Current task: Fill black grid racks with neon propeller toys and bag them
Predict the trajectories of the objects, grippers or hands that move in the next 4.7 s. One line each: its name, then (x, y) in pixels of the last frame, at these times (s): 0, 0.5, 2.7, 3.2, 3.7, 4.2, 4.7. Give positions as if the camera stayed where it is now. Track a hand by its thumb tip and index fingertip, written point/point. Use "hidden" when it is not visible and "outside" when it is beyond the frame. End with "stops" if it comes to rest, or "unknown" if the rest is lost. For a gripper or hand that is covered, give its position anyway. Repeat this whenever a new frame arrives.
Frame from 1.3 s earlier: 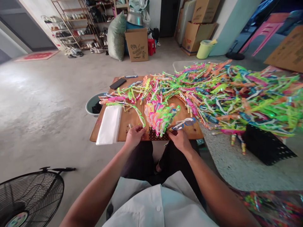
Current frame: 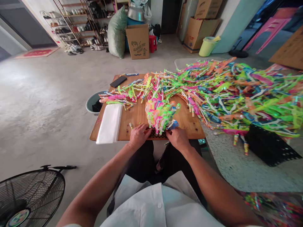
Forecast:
blue and white propeller toy: (173, 125) (172, 122) (169, 117) (169, 117) hidden hidden hidden
green and white propeller toy: hidden hidden hidden (148, 85) (132, 111) (136, 111) (140, 110)
pink and white propeller toy: hidden hidden hidden (161, 100) (197, 105) (179, 115) (177, 119)
left hand: (151, 129)/(149, 129) (151, 129)/(149, 130) (144, 96)/(146, 98) (150, 92)/(148, 97) (133, 113)/(135, 117) (140, 119)/(136, 118) (141, 122)/(138, 126)

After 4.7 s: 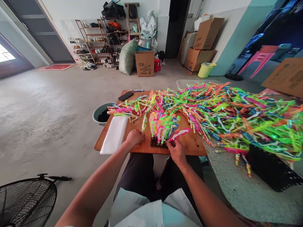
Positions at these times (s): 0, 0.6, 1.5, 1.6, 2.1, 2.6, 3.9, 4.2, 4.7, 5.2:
green and white propeller toy: (144, 123) (148, 131) (146, 128) (146, 128) (154, 131) (153, 129) hidden hidden hidden hidden
pink and white propeller toy: (179, 134) (177, 134) (175, 134) (175, 134) (175, 134) (168, 132) stops
blue propeller toy with white stem: hidden hidden hidden hidden hidden hidden hidden hidden (132, 121) (144, 126)
blue propeller toy with white stem: hidden hidden hidden hidden hidden hidden (182, 121) (181, 122) (180, 130) (179, 129)
left hand: (144, 134)/(142, 138) (154, 141)/(153, 142) (152, 140)/(151, 141) (153, 140)/(151, 141) (154, 141)/(153, 142) (155, 140)/(153, 142) (136, 115)/(135, 114) (135, 115)/(134, 116) (137, 136)/(134, 131) (150, 138)/(149, 138)
right hand: (166, 141)/(168, 142) (165, 141)/(166, 143) (164, 141)/(165, 143) (164, 141)/(165, 143) (163, 141)/(165, 143) (163, 141)/(163, 142) (183, 130)/(184, 133) (181, 134)/(182, 137) (173, 143)/(175, 145) (168, 139)/(170, 142)

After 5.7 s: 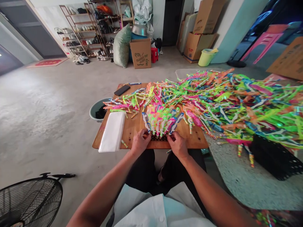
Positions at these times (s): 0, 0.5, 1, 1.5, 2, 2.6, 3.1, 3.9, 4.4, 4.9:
blue propeller toy with white stem: (176, 124) (178, 126) (172, 123) (172, 121) (170, 122) (173, 118) stops
yellow propeller toy: hidden hidden hidden hidden hidden (187, 118) (185, 122) (189, 114) (164, 133) (139, 125)
bright green propeller toy: hidden hidden hidden hidden hidden hidden hidden (221, 125) (207, 126) (186, 126)
left hand: (150, 134)/(148, 133) (149, 134)/(147, 135) (151, 135)/(149, 135) (152, 135)/(149, 135) (153, 135)/(152, 135) (149, 139)/(147, 143) (185, 130)/(185, 125) (198, 125)/(191, 125) (171, 148)/(168, 150) (151, 138)/(149, 138)
right hand: (167, 135)/(169, 138) (167, 137)/(169, 138) (166, 135)/(167, 137) (166, 134)/(169, 136) (166, 135)/(168, 137) (189, 127)/(192, 130) (192, 136)/(195, 140) (216, 135)/(218, 140) (193, 138)/(193, 139) (169, 135)/(171, 135)

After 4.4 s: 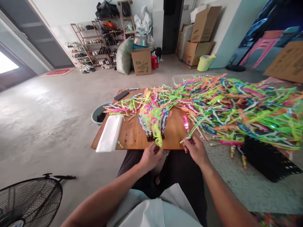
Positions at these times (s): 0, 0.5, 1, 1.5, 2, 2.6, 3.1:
yellow propeller toy: (157, 134) (134, 126) (136, 127) (139, 126) (143, 127) (146, 125) (146, 123)
bright green propeller toy: (196, 127) (178, 128) (177, 136) (177, 133) (169, 130) (169, 126) (163, 122)
left hand: (163, 149)/(161, 150) (145, 139)/(143, 139) (144, 142)/(142, 138) (144, 142)/(143, 142) (149, 139)/(149, 139) (150, 137)/(150, 137) (149, 136)/(150, 136)
right hand: (184, 139)/(185, 140) (162, 136)/(164, 136) (165, 137)/(164, 136) (165, 137)/(164, 135) (162, 137)/(163, 137) (161, 136)/(162, 137) (158, 134)/(160, 136)

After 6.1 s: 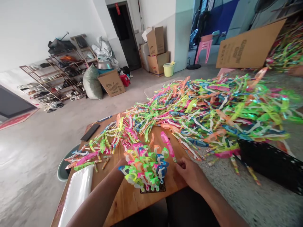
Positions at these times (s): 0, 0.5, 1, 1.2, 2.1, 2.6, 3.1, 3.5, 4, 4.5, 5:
orange propeller toy: hidden (108, 152) (105, 192) (105, 195) (119, 179) (123, 176) (126, 176) (127, 175) (127, 177) (128, 182) (131, 179)
bright pink propeller toy: (168, 146) (180, 149) (194, 170) (195, 180) (182, 193) (175, 170) (169, 170) (168, 168) (169, 174) (165, 168) (164, 167)
right hand: (176, 163)/(178, 169) (178, 170)/(182, 177) (175, 184)/(177, 182) (173, 187)/(174, 181) (167, 190)/(167, 190) (164, 187)/(170, 191) (162, 188)/(166, 185) (162, 189)/(166, 188) (162, 188)/(168, 191) stops

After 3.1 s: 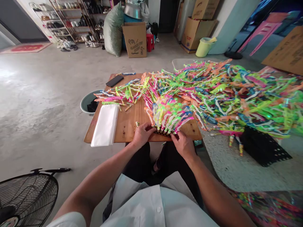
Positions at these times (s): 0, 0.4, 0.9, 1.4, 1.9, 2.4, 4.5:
bright pink propeller toy: (183, 123) (184, 121) (183, 126) (181, 120) (180, 120) (181, 119) (176, 120)
small yellow and white toy stem piece: (137, 124) (137, 124) (137, 124) (137, 124) (137, 124) (137, 124) (154, 150)
left hand: (155, 129)/(154, 128) (155, 130)/(153, 130) (155, 131)/(152, 133) (155, 132)/(153, 133) (156, 132)/(152, 133) (156, 130)/(153, 131) (157, 143)/(156, 142)
right hand: (171, 134)/(173, 134) (172, 134)/(173, 136) (171, 134)/(173, 138) (171, 134)/(172, 136) (171, 134)/(172, 137) (174, 131)/(174, 134) (175, 164)/(170, 157)

